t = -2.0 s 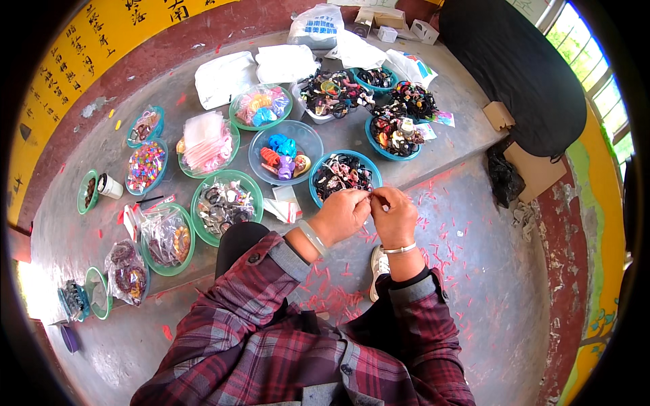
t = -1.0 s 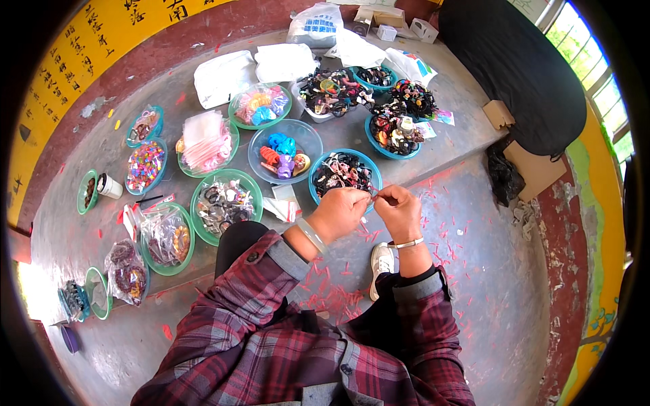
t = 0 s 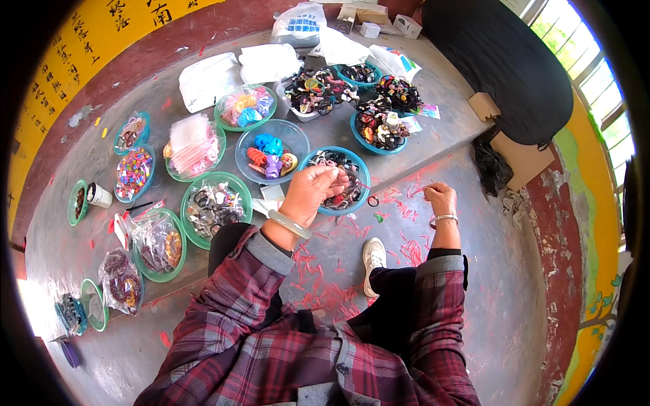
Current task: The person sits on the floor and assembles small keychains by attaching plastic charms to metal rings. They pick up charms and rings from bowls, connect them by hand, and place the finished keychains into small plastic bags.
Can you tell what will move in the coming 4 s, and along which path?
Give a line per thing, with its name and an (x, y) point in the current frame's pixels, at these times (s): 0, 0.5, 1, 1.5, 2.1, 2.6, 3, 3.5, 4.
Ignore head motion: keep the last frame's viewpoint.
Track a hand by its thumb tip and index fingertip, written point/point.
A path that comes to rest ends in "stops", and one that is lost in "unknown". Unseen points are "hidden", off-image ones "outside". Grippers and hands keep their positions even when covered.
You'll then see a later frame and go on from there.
small clear bag with dark ring and red charm: (340, 184) (341, 187) (345, 190) (351, 192) (348, 193) (349, 194) (347, 196) (354, 206) (362, 208)
thin red adhesive backing strip: (416, 192) hidden hidden hidden (473, 203) hidden hidden hidden hidden
left hand: (334, 169)/(343, 174) (337, 174)/(346, 179) (344, 176)/(351, 180) (346, 180)/(351, 183) (349, 182)/(354, 186) (348, 181)/(355, 186) (349, 183)/(356, 188) (348, 178)/(359, 183) (356, 185)/(362, 183)
right hand: (425, 189)/(426, 190) (442, 204)/(444, 205) (441, 205)/(458, 199) (451, 201)/(451, 198) (485, 188)/(461, 175) (476, 180)/(473, 176) (453, 176)/(432, 165) (371, 196)/(371, 192) (379, 190)/(377, 191)

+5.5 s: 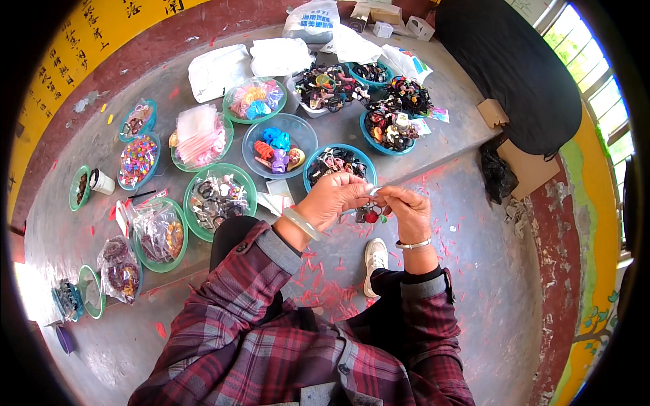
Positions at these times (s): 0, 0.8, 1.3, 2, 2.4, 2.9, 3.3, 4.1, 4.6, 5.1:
small clear bag with dark ring and red charm: (370, 211) (370, 208) (371, 210) (379, 203) (369, 212) (380, 205) (383, 197) (375, 191) (378, 187) (187, 200)
left hand: (363, 184)/(368, 184) (369, 194)/(372, 198) (367, 188)/(372, 193) (369, 197)/(370, 178) (367, 203)/(362, 201) (367, 185)/(368, 188) (376, 206)/(376, 200) (371, 200)/(371, 191) (366, 195)/(368, 187) (189, 211)/(188, 208)
right hand: (387, 196)/(383, 191) (376, 202)/(376, 199) (386, 200)/(385, 199) (391, 198)/(391, 194) (383, 203)/(382, 200) (400, 186)/(394, 188) (407, 183)/(402, 181) (381, 198)/(384, 191) (384, 196)/(384, 190) (381, 196)/(373, 196)

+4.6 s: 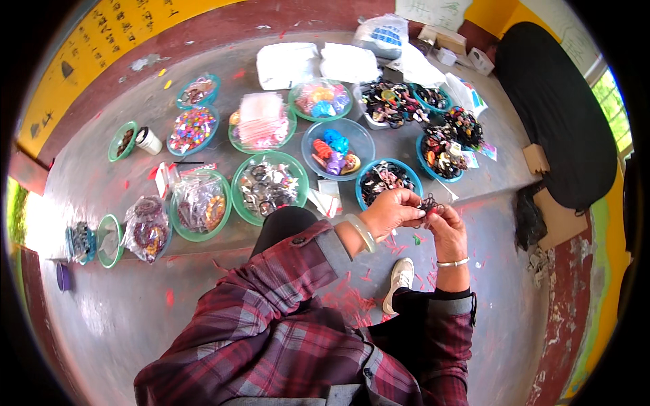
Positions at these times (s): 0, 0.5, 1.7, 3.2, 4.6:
small clear bag with dark ring and red charm: (430, 206) (242, 178) hidden hidden hidden
stack of small clear bags with red strips: (324, 203) (324, 203) (324, 203) (324, 203) (399, 201)
left hand: (418, 211)/(421, 204) (241, 188)/(240, 185) (256, 214)/(254, 215) (368, 189)/(363, 193) (382, 209)/(382, 208)
right hand: (433, 216)/(434, 210) (430, 215)/(422, 214) (415, 221)/(407, 222) (463, 209)/(454, 215) (403, 213)/(405, 211)

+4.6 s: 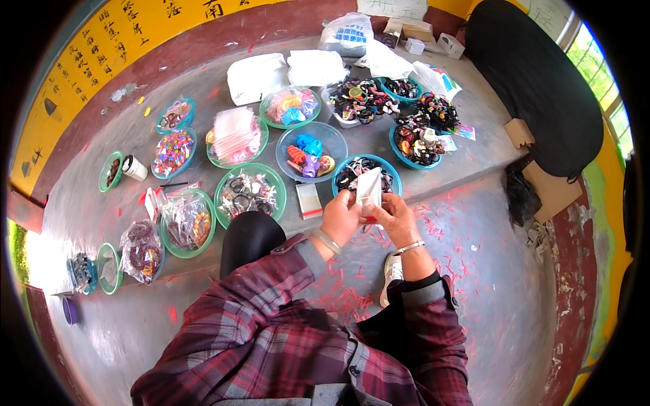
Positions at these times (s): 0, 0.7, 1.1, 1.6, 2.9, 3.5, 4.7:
stack of small clear bags with red strips: (369, 193) (379, 209) (378, 209) (380, 209) (378, 208) (381, 219) (386, 223)
left hand: (356, 204)/(356, 203) (371, 210)/(375, 206) (368, 203)/(378, 206) (371, 204)/(382, 207) (368, 207)/(374, 208) (373, 213)/(376, 214) (375, 212)/(385, 211)
right hand: (375, 204)/(379, 203) (390, 201)/(389, 199) (393, 201)/(392, 199) (401, 198)/(397, 198) (409, 197)/(407, 197) (425, 192)/(421, 191) (420, 199)/(416, 198)

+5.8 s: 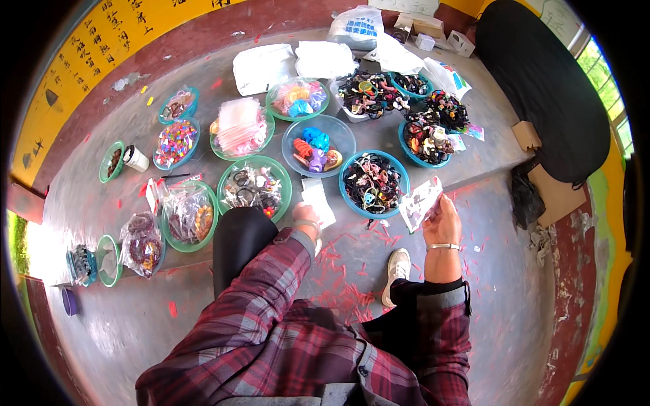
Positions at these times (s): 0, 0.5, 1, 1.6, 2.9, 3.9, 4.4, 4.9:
stack of small clear bags with red strips: (319, 211) (311, 208) (298, 202) stops
single small clear bag with red strip: (419, 204) (406, 197) (394, 200) (395, 189) (392, 190) (392, 197) stops
left hand: (307, 203)/(308, 202) (313, 196)/(311, 196) (386, 200)/(386, 200) (390, 191)/(391, 192) (388, 196)/(386, 195) (385, 202)/(382, 202) (383, 204)/(382, 202) (379, 200)/(376, 199)
right hand: (442, 195)/(437, 196) (425, 193)/(418, 196) (412, 193)/(404, 195) (397, 205)/(393, 206) (392, 206)/(390, 205) (402, 202)/(411, 191) (399, 209)/(404, 197) (400, 204)/(407, 191)

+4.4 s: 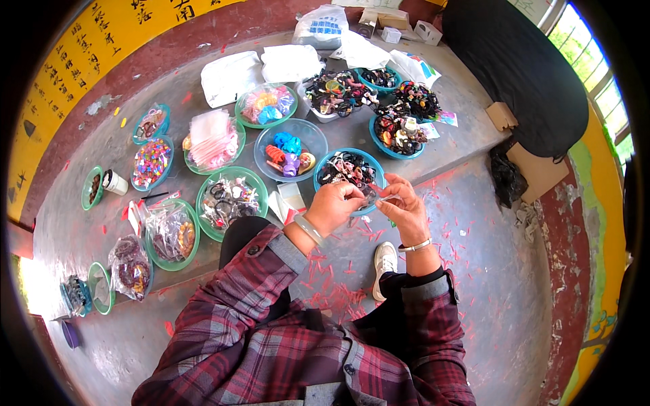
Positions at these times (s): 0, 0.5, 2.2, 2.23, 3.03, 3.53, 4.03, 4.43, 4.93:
single small clear bag with red strip: (371, 196) (371, 197) (374, 190) (374, 189) (368, 203) (368, 209) (366, 207) (371, 201) (355, 201)
left hand: (362, 202)/(361, 200) (358, 198)/(355, 197) (367, 202)/(367, 202) (367, 202)/(366, 202) (366, 208)/(368, 204) (368, 217)/(376, 209) (368, 210)/(373, 204) (370, 205)/(372, 200) (358, 197)/(357, 197)
right hand: (378, 205)/(382, 193) (379, 199)/(385, 186) (378, 203)/(379, 197) (380, 201)/(381, 193) (374, 209)/(374, 204) (375, 212)/(371, 208) (376, 211)/(373, 204) (378, 209)/(373, 189) (367, 215)/(361, 180)

